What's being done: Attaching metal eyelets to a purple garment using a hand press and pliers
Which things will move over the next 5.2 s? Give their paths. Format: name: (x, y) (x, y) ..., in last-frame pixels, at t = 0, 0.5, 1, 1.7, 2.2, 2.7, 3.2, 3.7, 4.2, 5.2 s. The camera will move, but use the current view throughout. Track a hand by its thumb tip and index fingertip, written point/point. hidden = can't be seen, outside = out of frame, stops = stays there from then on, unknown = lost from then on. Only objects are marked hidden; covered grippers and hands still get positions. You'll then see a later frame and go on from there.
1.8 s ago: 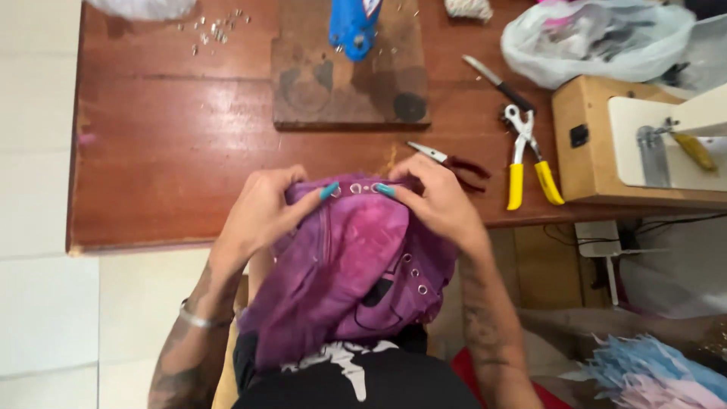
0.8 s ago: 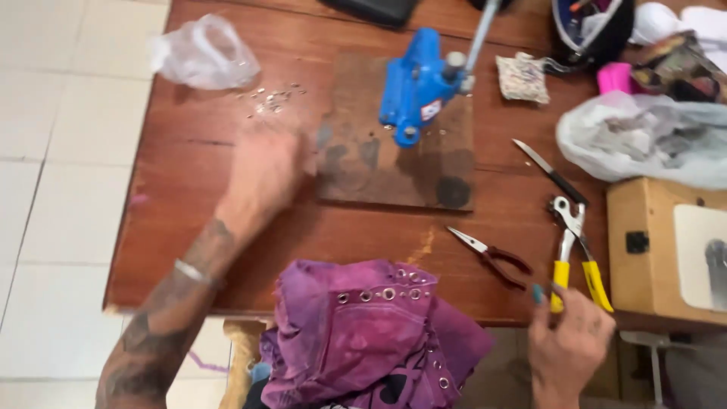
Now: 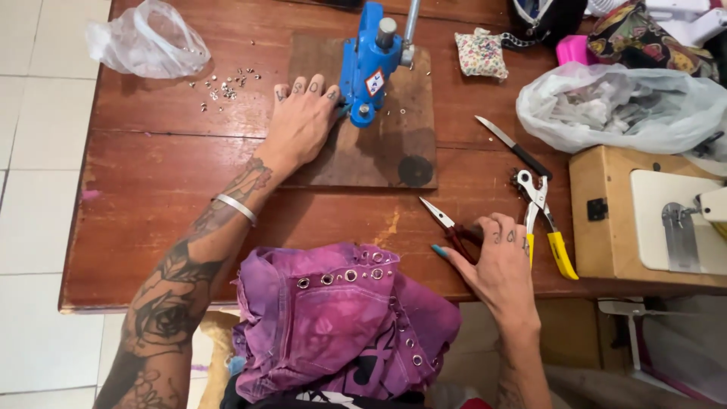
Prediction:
red-handled needle-nose pliers: (451, 229) (453, 244) (502, 261) (511, 302) (374, 298) (359, 295) (362, 289) (401, 282) (339, 223) (352, 260)
small metal rivet: hidden hidden hidden hidden (320, 242) (307, 244) (314, 240) (303, 254) (294, 265) (317, 294)
left hand: (331, 106)/(331, 102) (335, 110)/(331, 115) (450, 168)/(433, 171) (490, 107)/(478, 123) (310, 245)/(327, 246) (300, 242)/(318, 241) (303, 238)/(324, 240) (294, 232)/(316, 222) (296, 335)/(291, 284) (297, 323)/(302, 315)
right hand: (445, 247)/(480, 224) (444, 256)/(472, 271) (488, 273)/(489, 282) (501, 296)/(501, 284) (374, 318)/(384, 312) (358, 304)/(364, 304) (365, 299)/(371, 305) (407, 289)/(420, 288) (342, 196)/(365, 204) (357, 259)/(375, 241)

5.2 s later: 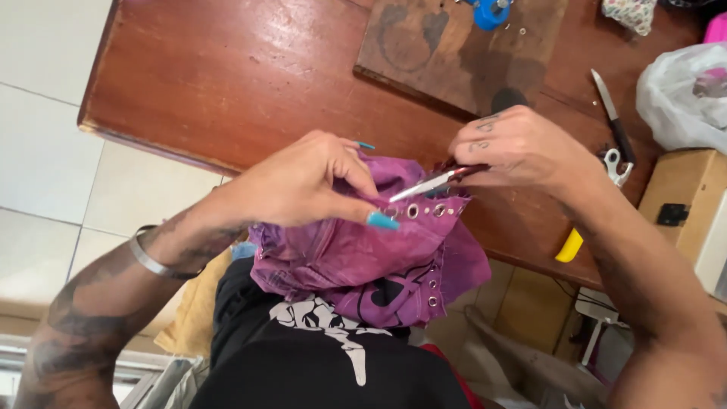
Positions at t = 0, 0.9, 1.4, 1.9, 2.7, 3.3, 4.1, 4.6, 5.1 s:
purple garment with eyelets: (375, 250) (372, 246) (388, 245) (383, 245) (388, 245) (374, 228) (370, 229) (384, 229) (410, 191)
red-handled needle-nose pliers: (449, 177) (453, 158) (525, 178) hidden hidden (525, 183) stops
left hand: (388, 224)/(390, 217) (408, 189)/(407, 189) (406, 159)/(408, 159) (391, 163)/(409, 156) (401, 164)/(408, 160) (457, 225)/(442, 241) (427, 250)/(445, 245) (467, 245)/(459, 247) (560, 42)/(547, 60)
right hand: (450, 178)/(476, 165) (444, 170)/(446, 169) (512, 161)/(547, 180) outside (403, 83)/(411, 78) (475, 238)/(477, 228) (474, 230)/(490, 224) (494, 228)/(479, 210) (567, 63)/(549, 68)

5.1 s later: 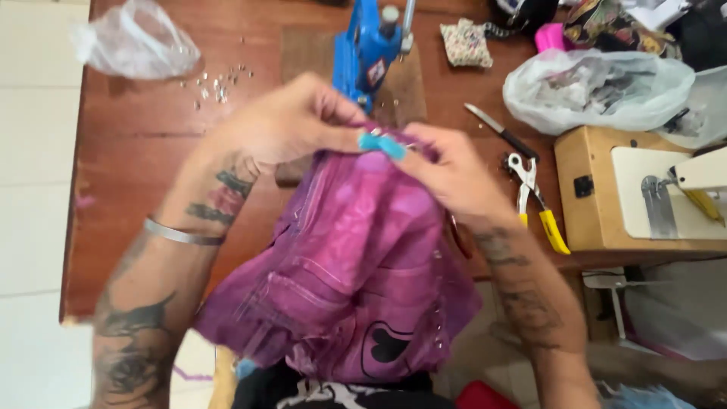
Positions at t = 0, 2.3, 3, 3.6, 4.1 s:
purple garment with eyelets: (352, 261) (356, 237) (349, 260) (311, 383) (275, 360)
metal lever of the blue hand press: (409, 14) (394, 42) outside hidden hidden
left hand: (373, 144)/(374, 155) (341, 95)/(336, 109) (341, 160)/(338, 171) outside/(166, 395) (177, 345)/(191, 328)
right hand: (394, 147)/(387, 152) (545, 92)/(510, 81) (384, 161)/(383, 170) (379, 329)/(363, 314) (317, 290)/(323, 271)

